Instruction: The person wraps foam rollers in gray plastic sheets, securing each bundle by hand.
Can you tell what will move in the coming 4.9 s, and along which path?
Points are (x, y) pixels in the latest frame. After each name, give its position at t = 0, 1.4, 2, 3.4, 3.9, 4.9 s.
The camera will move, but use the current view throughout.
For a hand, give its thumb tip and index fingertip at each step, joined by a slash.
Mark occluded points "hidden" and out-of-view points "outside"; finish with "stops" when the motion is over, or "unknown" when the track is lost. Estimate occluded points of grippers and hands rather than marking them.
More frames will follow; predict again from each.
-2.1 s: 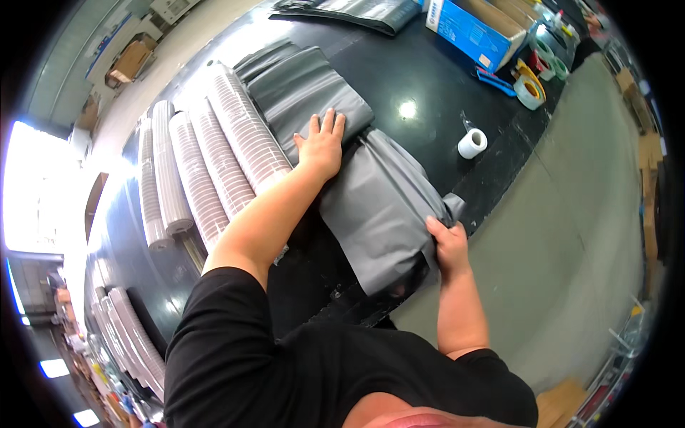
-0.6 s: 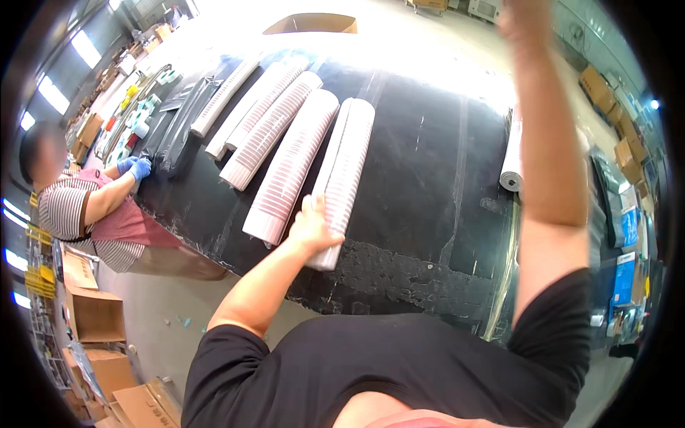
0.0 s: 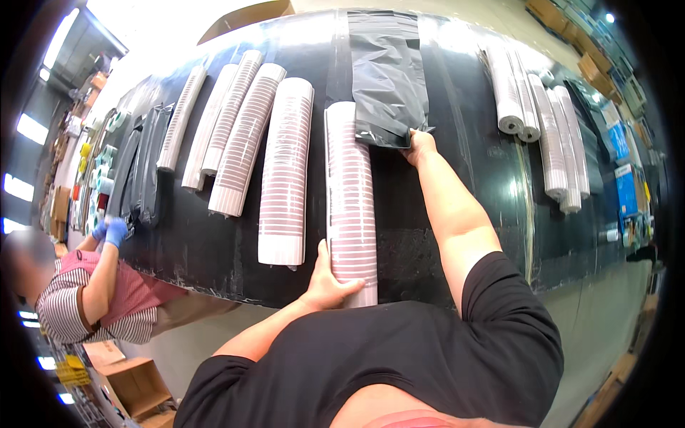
large pink striped foam roll: (351, 203) (422, 297) (434, 310) (416, 246) (417, 260) hidden
gray plastic bag: (389, 80) (392, 135) (385, 126) (379, 108) (379, 129) (369, 193)
gray plastic bag: (394, 75) hidden (430, 163) stops
left hand: (362, 281)/(328, 237) (380, 207)/(382, 200) (395, 201)/(397, 198) (389, 185)/(390, 187) (394, 214)/(390, 211) (360, 242)/(365, 249)
right hand: (409, 128)/(401, 127) (439, 349)/(449, 292) (454, 344)/(448, 307) (417, 155)/(406, 163) (439, 208)/(437, 206) (387, 246)/(387, 241)

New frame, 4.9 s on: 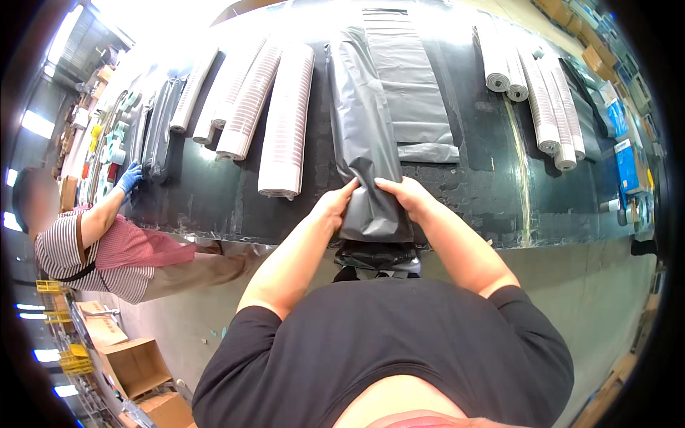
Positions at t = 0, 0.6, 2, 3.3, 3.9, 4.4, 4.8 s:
gray plastic bag: (364, 134) (381, 152) (375, 179) (366, 117) (355, 97) (358, 92) (339, 97)
left hand: (356, 179)/(362, 189) (335, 190)/(339, 206) (357, 273)/(360, 266) (347, 200)/(358, 179) (333, 129)/(327, 143) (359, 130)/(349, 130) (297, 147)/(270, 121)
right hand: (381, 180)/(382, 182) (407, 205)/(404, 204) (358, 265)/(358, 256) (407, 198)/(387, 182) (386, 121)/(390, 129) (362, 120)/(389, 107) (335, 132)/(372, 95)

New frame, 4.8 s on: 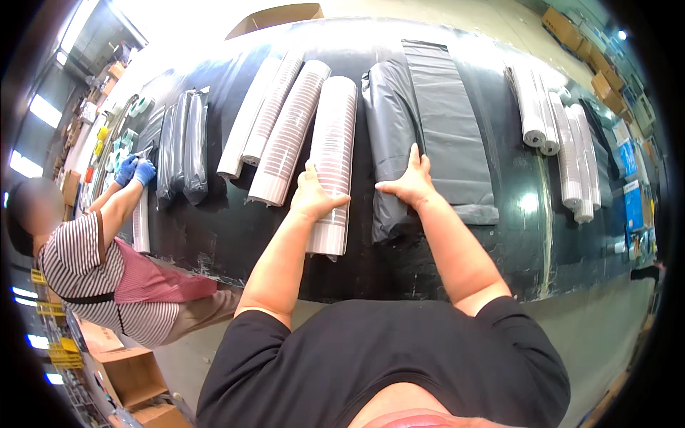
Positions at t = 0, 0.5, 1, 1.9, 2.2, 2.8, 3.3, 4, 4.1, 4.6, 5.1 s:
large pink striped foam roll: (333, 163) (332, 152) (493, 234) (513, 274) (492, 291) (487, 289) (475, 294) (482, 292) stops
gray plastic bag: (393, 148) (372, 139) (353, 162) stops
gray plastic bag: (449, 126) (449, 126) (445, 131) (456, 156) (452, 153) (450, 132) (454, 140) (462, 139) (463, 138) (460, 133) (455, 141)
left hand: (344, 198)/(313, 164) (332, 211)/(324, 163) (459, 194)/(448, 185) (457, 266)/(462, 250) (457, 229)/(460, 221) (452, 216)/(453, 214) (460, 205)/(458, 200) (476, 212)/(478, 210) (471, 214)/(473, 211) (470, 205)/(470, 203) (462, 219)/(464, 213)
right hand: (386, 186)/(425, 148) (350, 179)/(384, 153) (509, 258)/(502, 237) (528, 327)/(522, 292) (507, 340)/(493, 313) (510, 335)/(493, 311) (507, 331)/(482, 330) unknown

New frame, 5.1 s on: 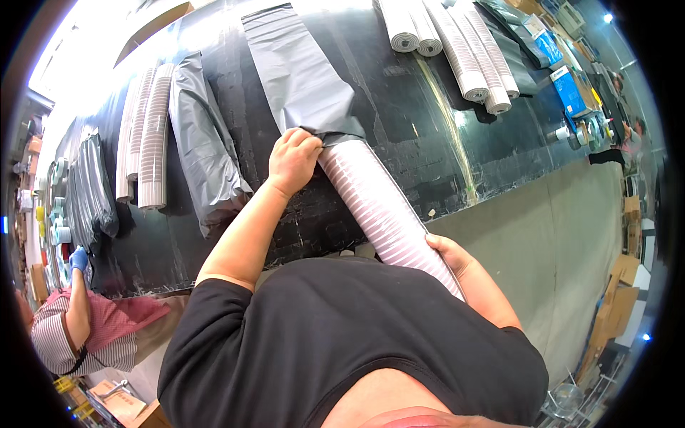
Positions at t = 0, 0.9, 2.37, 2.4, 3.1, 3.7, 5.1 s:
large pink striped foam roll: (385, 214) (317, 163) (353, 186) (353, 186) hidden hidden hidden
gray plastic bag: (300, 77) (267, 42) (292, 70) (297, 74) (300, 131) (303, 103) (310, 193)
left hand: (320, 149)/(318, 143) (272, 96)/(290, 102) (306, 166)/(308, 164) (312, 177)/(313, 175) (303, 258)/(302, 238) (306, 149)/(306, 153) (309, 276)/(312, 271)
right hand: (425, 238)/(403, 240) (330, 156)/(347, 135) (367, 148)/(372, 149) (374, 159)/(378, 160) (387, 233)/(389, 231) (328, 150)/(330, 148) (374, 245)/(375, 222)

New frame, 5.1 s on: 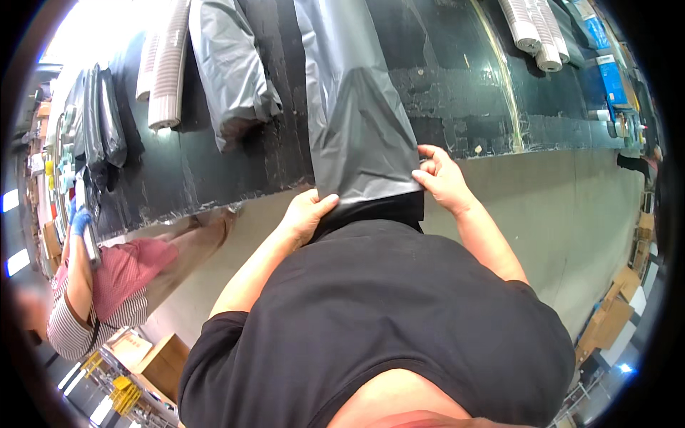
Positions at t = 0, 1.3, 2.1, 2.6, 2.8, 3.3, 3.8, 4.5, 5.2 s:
gray plastic bag: (230, 64) (230, 64) (230, 64) (230, 64) (230, 64) (242, 35) (238, 43) (251, 13) (251, 13)
gray plastic bag: (353, 102) (355, 106) (332, 15) (327, 10) (328, 4) (315, 12) (301, 23) (291, 16) (291, 16)
gray plastic bag: hidden hidden hidden hidden hidden hidden (591, 29) (579, 38) (548, 18)
left hand: (338, 201)/(340, 196) (304, 182)/(311, 155) (300, 80)/(305, 72) (299, 35)/(289, 38) (313, 32)/(310, 27) (265, 56)/(222, 35) (259, 61)/(221, 36) outside outside
right hand: (415, 174)/(418, 150) (449, 258)/(455, 240) (389, 59)/(383, 55) (363, 12)/(371, 18) (340, 7)/outside (311, 45)/(355, 2) (303, 53)/(339, 20) (566, 53)/(574, 57) (548, 16)/(540, 1)

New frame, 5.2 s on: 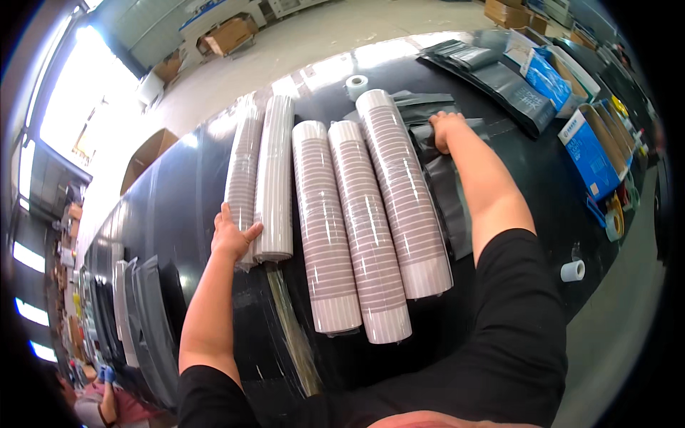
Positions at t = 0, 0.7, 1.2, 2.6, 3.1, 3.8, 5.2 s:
large pink striped foam roll: (405, 190) (405, 190) (405, 190) (405, 190) (405, 190) (405, 190) (507, 287)
thin pink striped foam roll: (243, 177) (251, 208) (251, 231) (244, 227) (245, 239) stops
gray plastic bag: (444, 160) (489, 247) (488, 262) (488, 262) hidden hidden hidden
gray plastic bag: hidden (457, 175) (457, 175) (465, 169) (505, 262) (505, 262) hidden
gray plastic bag: hidden hidden hidden hidden (466, 178) (475, 169) (471, 255)
left hand: (261, 228)/(221, 204) (273, 247)/(232, 222) (271, 252)/(234, 232) (275, 281)/(257, 250) (301, 256)/(271, 234) (432, 232)/(398, 196) (504, 357)/(479, 302)
right hand: (451, 148)/(435, 123) (514, 352)/(520, 330) (457, 199)/(471, 173) (490, 144)/(486, 142) (538, 296)/(531, 268) (501, 176)/(492, 166) (515, 328)/(514, 288)

